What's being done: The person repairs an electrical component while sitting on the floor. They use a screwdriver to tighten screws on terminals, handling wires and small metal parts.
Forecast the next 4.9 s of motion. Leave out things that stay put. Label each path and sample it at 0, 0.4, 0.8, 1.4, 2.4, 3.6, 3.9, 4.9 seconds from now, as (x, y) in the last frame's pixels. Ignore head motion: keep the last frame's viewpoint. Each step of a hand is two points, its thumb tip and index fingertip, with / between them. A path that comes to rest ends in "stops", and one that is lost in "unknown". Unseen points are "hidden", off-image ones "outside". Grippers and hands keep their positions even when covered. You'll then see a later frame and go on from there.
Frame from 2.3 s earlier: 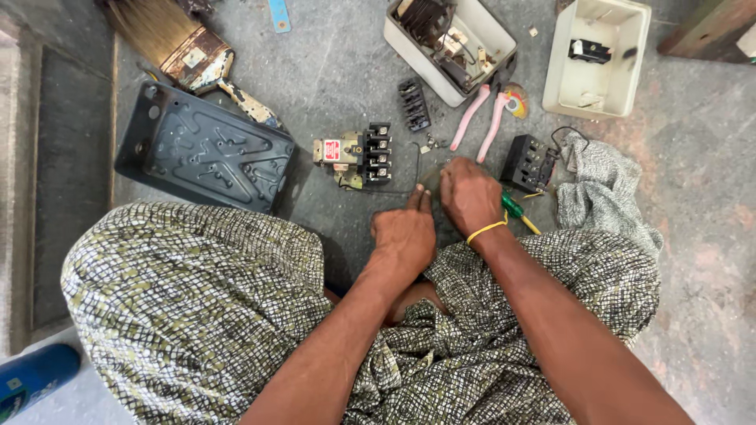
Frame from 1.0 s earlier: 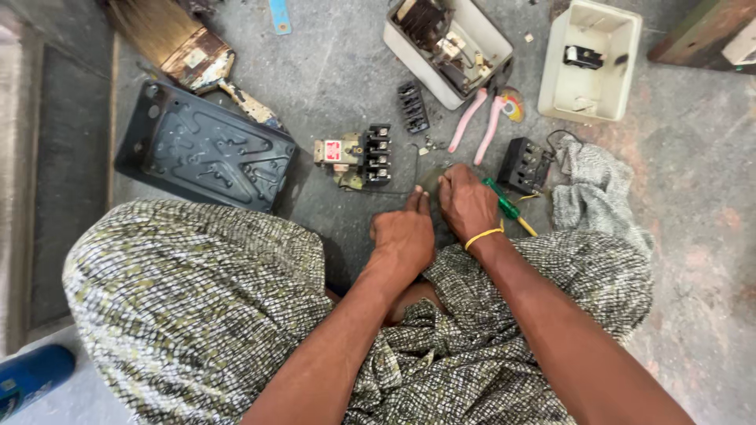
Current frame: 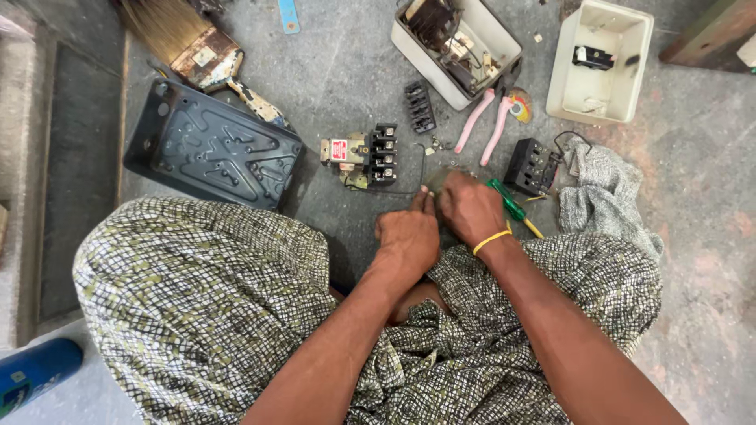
left hand: (423, 235)/(423, 192) (425, 237)/(422, 190) (424, 232)/(424, 188) (424, 232)/(422, 189) (422, 237)/(421, 189) (449, 185)/(458, 174) (442, 189)/(450, 169) (420, 236)/(426, 193)
right hand: (442, 191)/(445, 185) (441, 188)/(447, 184) (449, 189)/(456, 185) (448, 178)/(456, 172) (441, 184)/(450, 180) (463, 177)/(456, 180) (459, 177)/(454, 178) (447, 177)/(448, 167)

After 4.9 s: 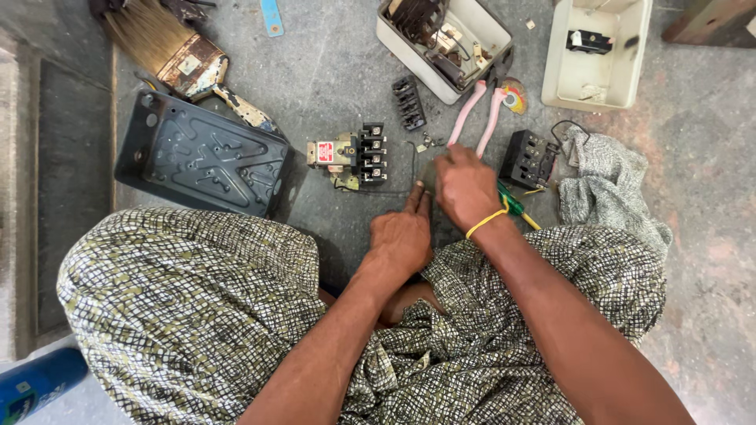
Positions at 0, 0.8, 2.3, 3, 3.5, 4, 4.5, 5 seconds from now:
small metal screw: hidden hidden (436, 179) (433, 183) (421, 172) (392, 123) hidden hidden
left hand: (416, 236)/(421, 191) (414, 234)/(421, 193) (434, 185)/(434, 178) (422, 185)/(426, 180) (410, 175)/(418, 166) (356, 144)/(354, 110) (376, 151)/(368, 120) (389, 156)/(374, 118)
right hand: (439, 174)/(440, 164) (432, 189)/(435, 181) (445, 180)/(438, 175) (441, 182)/(434, 184) (427, 174)/(425, 169) (398, 128)/(398, 116) (393, 134)/(393, 122) (395, 133)/(392, 120)

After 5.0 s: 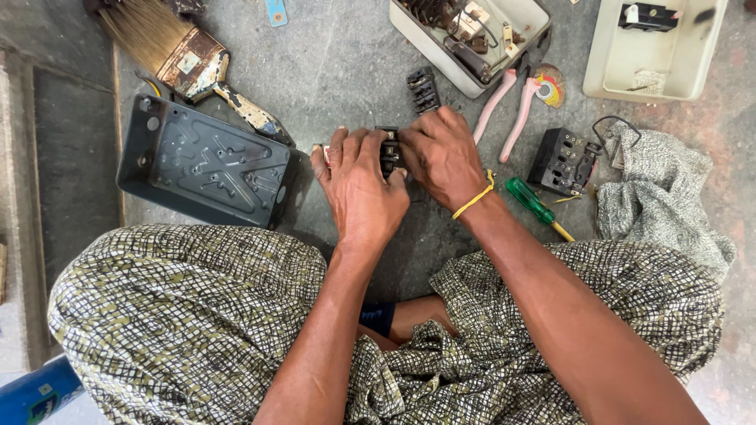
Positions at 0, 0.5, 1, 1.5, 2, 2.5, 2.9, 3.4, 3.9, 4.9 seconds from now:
green-handled screwdriver with yellow shaft: (542, 213) (542, 213) (542, 213) (511, 194) (563, 176) (689, 165) (637, 134) (619, 142) (561, 129) (546, 123)
small metal screw: hidden hidden (435, 189) (447, 199) (444, 188) (437, 183) (438, 184) (438, 185) (430, 179) (431, 176)
black relay block with wires: (565, 162) (565, 162) (565, 162) (565, 162) (544, 192) (539, 214) stops
left hand: (397, 174)/(380, 133) (390, 177)/(387, 138) (422, 194)/(432, 181) (441, 204)/(446, 199) (438, 194)/(446, 185) (431, 188)/(438, 178) (432, 189)/(439, 179) (433, 191)/(440, 181) (424, 183)/(432, 178) (426, 184)/(433, 176)
right hand: (404, 148)/(401, 134) (405, 158)/(407, 149) (442, 186)/(435, 188) (521, 215)/(524, 200) (554, 197)/(573, 183) outside outside/(741, 138) outside/(710, 149) (593, 132)/(668, 87) (538, 138)/(631, 76)

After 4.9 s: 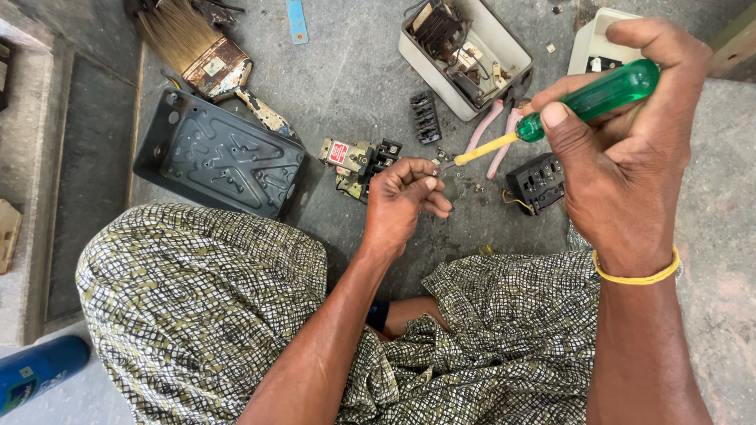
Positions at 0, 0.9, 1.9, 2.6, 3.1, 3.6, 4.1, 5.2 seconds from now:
green-handled screwdriver with yellow shaft: (541, 123) (533, 129) (478, 115) (460, 115) (457, 114) (459, 114) (475, 119) (527, 159)
small metal screw: (436, 172) (436, 175) (414, 154) (404, 151) (403, 150) (402, 149) hidden (407, 200)
left hand: (431, 180)/(438, 172) (432, 180)/(439, 172) (393, 187)/(358, 126) (393, 186)/(364, 137) (392, 186)/(364, 139) (392, 186)/(365, 138) (372, 194)/(374, 143) (405, 208)/(408, 176)
right hand: (546, 113)/(618, 61) (533, 121)/(596, 71) (476, 102)/(518, 66) (455, 104)/(490, 73) (453, 102)/(486, 70) (457, 101)/(493, 67) (477, 102)/(515, 65) (550, 138)/(606, 106)

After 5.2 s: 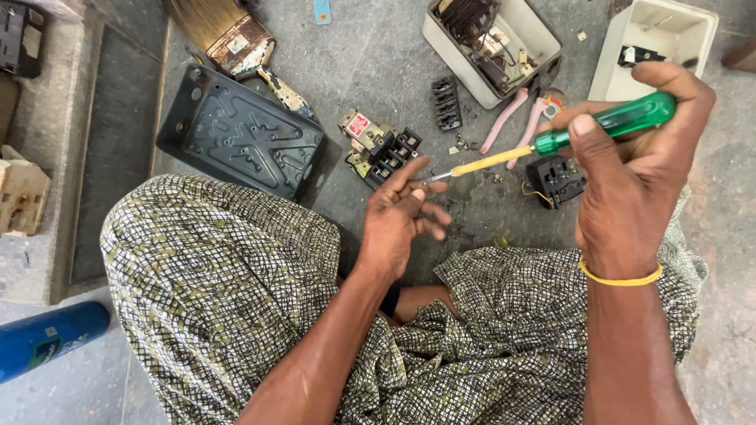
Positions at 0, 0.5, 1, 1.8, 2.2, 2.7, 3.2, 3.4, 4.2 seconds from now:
green-handled screwdriver with yellow shaft: (549, 142) (554, 148) (551, 152) (492, 163) (468, 163) (482, 155) (471, 158) (460, 155) (449, 155)
small metal screw: (423, 184) (427, 185) (426, 183) (422, 186) (419, 185) (410, 185) (398, 190) (390, 184) (380, 181)
left hand: (420, 192)/(425, 161) (424, 188)/(434, 181) (423, 184)/(432, 180) (416, 186)/(427, 185) (415, 186)/(425, 184) (414, 188)/(423, 183) (392, 204)/(404, 200) (388, 201)/(389, 199) (390, 202)/(390, 189)
right hand: (575, 122)/(636, 91) (583, 127)/(639, 103) (582, 134)/(639, 110) (481, 157)/(533, 112) (458, 169)/(505, 94) (483, 154)/(536, 95) (472, 153)/(521, 99) (461, 147)/(507, 101) (452, 145)/(497, 109)

